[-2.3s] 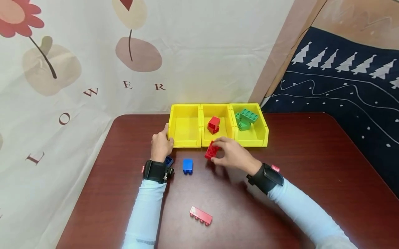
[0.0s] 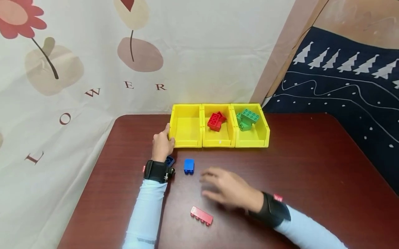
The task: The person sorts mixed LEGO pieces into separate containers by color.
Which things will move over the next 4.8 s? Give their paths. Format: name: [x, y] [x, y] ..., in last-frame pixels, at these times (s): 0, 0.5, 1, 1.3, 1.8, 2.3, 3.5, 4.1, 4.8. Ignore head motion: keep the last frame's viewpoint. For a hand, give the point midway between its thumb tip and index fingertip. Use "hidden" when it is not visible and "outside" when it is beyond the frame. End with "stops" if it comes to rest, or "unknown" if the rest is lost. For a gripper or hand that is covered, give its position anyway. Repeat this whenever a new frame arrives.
long narrow red brick: [201, 216] [200, 216] [200, 216] [204, 200] [215, 135] [213, 130] [216, 133] stops
left hand: [171, 129] [171, 130] [171, 130] [170, 130] [171, 129] [171, 130] [171, 130] [192, 158] [194, 168]
right hand: [202, 188] [202, 221] [203, 221] [206, 202] [216, 139] [216, 133] [267, 128] [267, 130] [266, 131]

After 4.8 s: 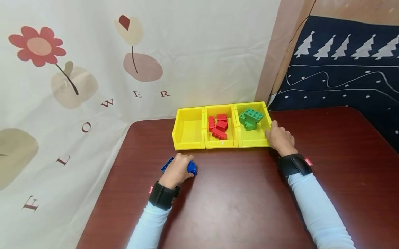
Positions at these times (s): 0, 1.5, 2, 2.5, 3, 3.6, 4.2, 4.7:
square blue brick: [192, 168] [195, 128] [195, 127] [192, 127] [192, 127] [192, 127] [192, 127] hidden
long dark blue brick: [168, 165] [168, 165] [168, 165] [168, 165] [173, 163] [174, 163] [186, 140] [197, 132]
left hand: [194, 169] [195, 129] [195, 128] [183, 134] [175, 163] [175, 165] [187, 141] [195, 133]

